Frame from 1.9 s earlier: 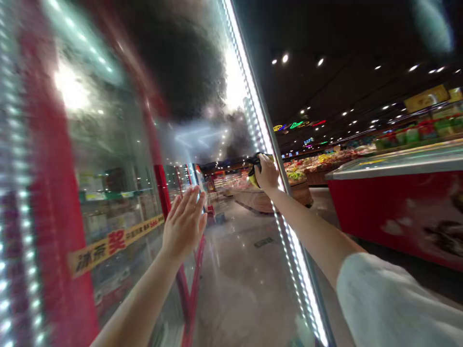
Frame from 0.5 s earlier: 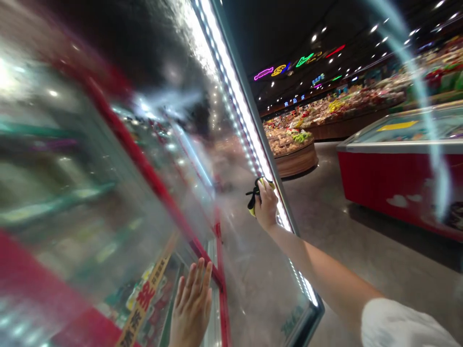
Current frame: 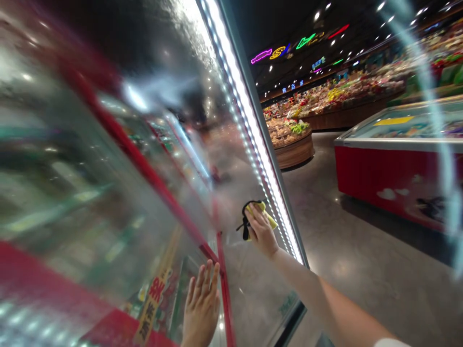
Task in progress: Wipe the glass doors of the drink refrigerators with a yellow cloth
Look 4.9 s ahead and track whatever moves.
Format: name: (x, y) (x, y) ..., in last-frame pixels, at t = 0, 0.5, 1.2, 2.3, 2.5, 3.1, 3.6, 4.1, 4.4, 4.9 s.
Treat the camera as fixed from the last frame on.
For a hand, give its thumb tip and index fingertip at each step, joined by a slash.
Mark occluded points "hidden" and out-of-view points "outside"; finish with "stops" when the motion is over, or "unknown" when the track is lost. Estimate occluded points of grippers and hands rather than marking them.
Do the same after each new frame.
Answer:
yellow cloth with black trim: (258, 219) (254, 228) (249, 213) (224, 246) (226, 241) (178, 280) (142, 310) (139, 298) (130, 307) (170, 295)
left hand: (214, 290)/(217, 269) (209, 291)/(210, 267) (190, 312)/(190, 282) (170, 344)/(170, 308) outside/(165, 311) outside/(144, 335) outside outside outside outside/(117, 333)
right hand: (253, 225)/(245, 212) (248, 234)/(237, 223) (242, 218)/(243, 199) (219, 262)/(203, 253) (218, 255)/(206, 238) (172, 303)/(141, 311) outside (127, 336)/(90, 341) outside (166, 320)/(120, 333)

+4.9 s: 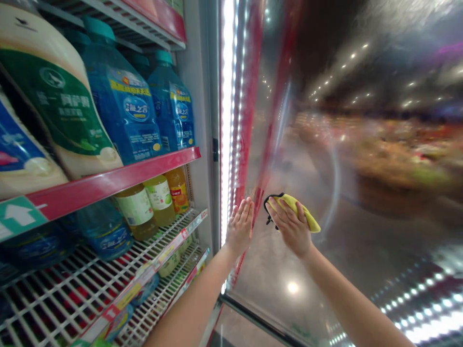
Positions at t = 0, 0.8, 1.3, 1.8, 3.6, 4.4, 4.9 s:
yellow cloth with black trim: (293, 212) (348, 240) (399, 261) (404, 268) (367, 215) (370, 206) (368, 206)
left hand: (247, 224)/(252, 204) (287, 232)/(305, 218) (312, 244)/(342, 235) (319, 241)/(350, 231) (345, 229)/(362, 214) (356, 203)/(366, 199) (351, 207)/(355, 207)
right hand: (279, 220)/(267, 207) (332, 247)/(322, 227) (372, 260)/(377, 238) (387, 266)/(405, 250) (375, 206)/(373, 202) (383, 217)/(378, 212) (361, 208)/(365, 193)

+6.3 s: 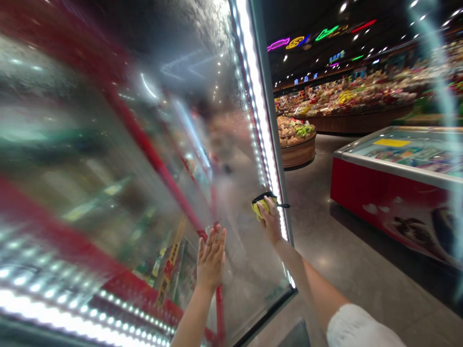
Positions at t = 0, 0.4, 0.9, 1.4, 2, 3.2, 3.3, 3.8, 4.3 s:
yellow cloth with black trim: (264, 205) (255, 211) (252, 212) (233, 221) (211, 237) (176, 256) (180, 256) (174, 260) (152, 270)
left hand: (220, 250)/(224, 233) (214, 255)/(218, 237) (203, 261)/(207, 243) (194, 270)/(195, 251) (179, 284)/(180, 263) (158, 302)/(166, 279) (158, 303)/(166, 279) (148, 320)/(156, 288) (152, 318)/(158, 289)
right hand: (261, 211)/(254, 201) (248, 218)/(241, 212) (244, 216)/(240, 210) (226, 223)/(221, 218) (203, 243)/(193, 241) (168, 265)/(156, 261) (170, 269)/(156, 267) (162, 270)/(152, 268) (140, 290)/(126, 288)

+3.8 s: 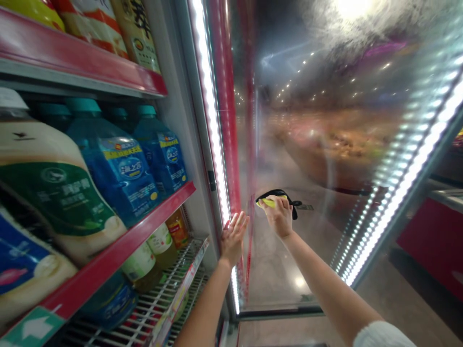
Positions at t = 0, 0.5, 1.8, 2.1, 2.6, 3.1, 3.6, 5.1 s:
yellow cloth with black trim: (275, 202) (255, 202) (261, 193) (268, 192) (289, 198) (300, 202) (310, 200) (364, 199)
left hand: (237, 235)/(249, 217) (237, 236)/(246, 219) (234, 236)/(246, 220) (233, 235)/(245, 220) (231, 236)/(244, 219) (243, 234)/(249, 215) (271, 212)/(284, 197) (294, 215)/(311, 201)
right hand: (263, 206)/(258, 200) (244, 212)/(237, 205) (250, 202)/(242, 193) (258, 203)/(250, 196) (277, 200)/(272, 192) (292, 199)/(287, 192) (303, 199)/(297, 192) (357, 197)/(355, 184)

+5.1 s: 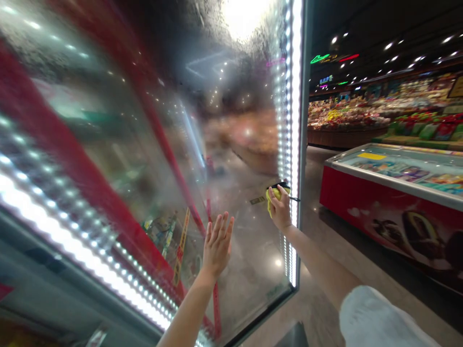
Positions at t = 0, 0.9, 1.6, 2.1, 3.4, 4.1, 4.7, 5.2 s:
yellow cloth with black trim: (277, 198) (282, 182) (275, 189) (264, 188) (220, 200) (193, 218) (174, 218) (149, 227)
left hand: (225, 238)/(232, 220) (240, 224)/(248, 206) (234, 227)/(241, 208) (218, 234)/(225, 215) (176, 254)/(178, 233) (167, 268)/(168, 246) (172, 265)/(172, 245) (163, 270)/(171, 250)
right hand: (273, 197)/(268, 187) (280, 184)/(273, 174) (270, 188)/(263, 182) (258, 189)/(250, 183) (212, 209)/(200, 202) (185, 229)/(167, 224) (165, 234)/(146, 226) (138, 252)/(126, 250)

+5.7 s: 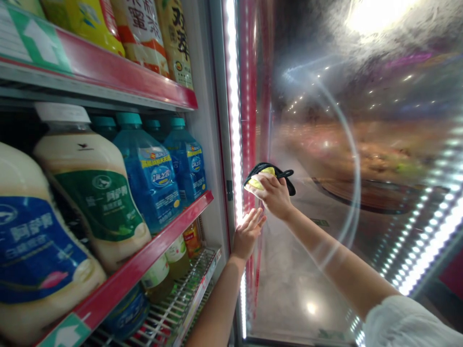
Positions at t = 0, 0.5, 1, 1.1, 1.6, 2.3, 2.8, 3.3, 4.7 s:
yellow cloth with black trim: (265, 180) (268, 187) (271, 185) (284, 177) (318, 188) (340, 179) (379, 181) (402, 188) (419, 172)
left hand: (254, 228)/(266, 216) (253, 228)/(265, 215) (251, 228)/(264, 216) (251, 228)/(263, 216) (250, 225)/(263, 215) (249, 223)/(261, 213) (274, 217)/(289, 205) (318, 211)/(348, 203) (331, 201)/(350, 184)
right hand: (253, 196)/(246, 190) (253, 193)/(247, 187) (262, 195)/(253, 188) (273, 189)/(265, 180) (299, 191)/(294, 178) (331, 186)/(326, 171) (361, 184)/(359, 168) (394, 188)/(390, 174) (409, 172)/(401, 157)

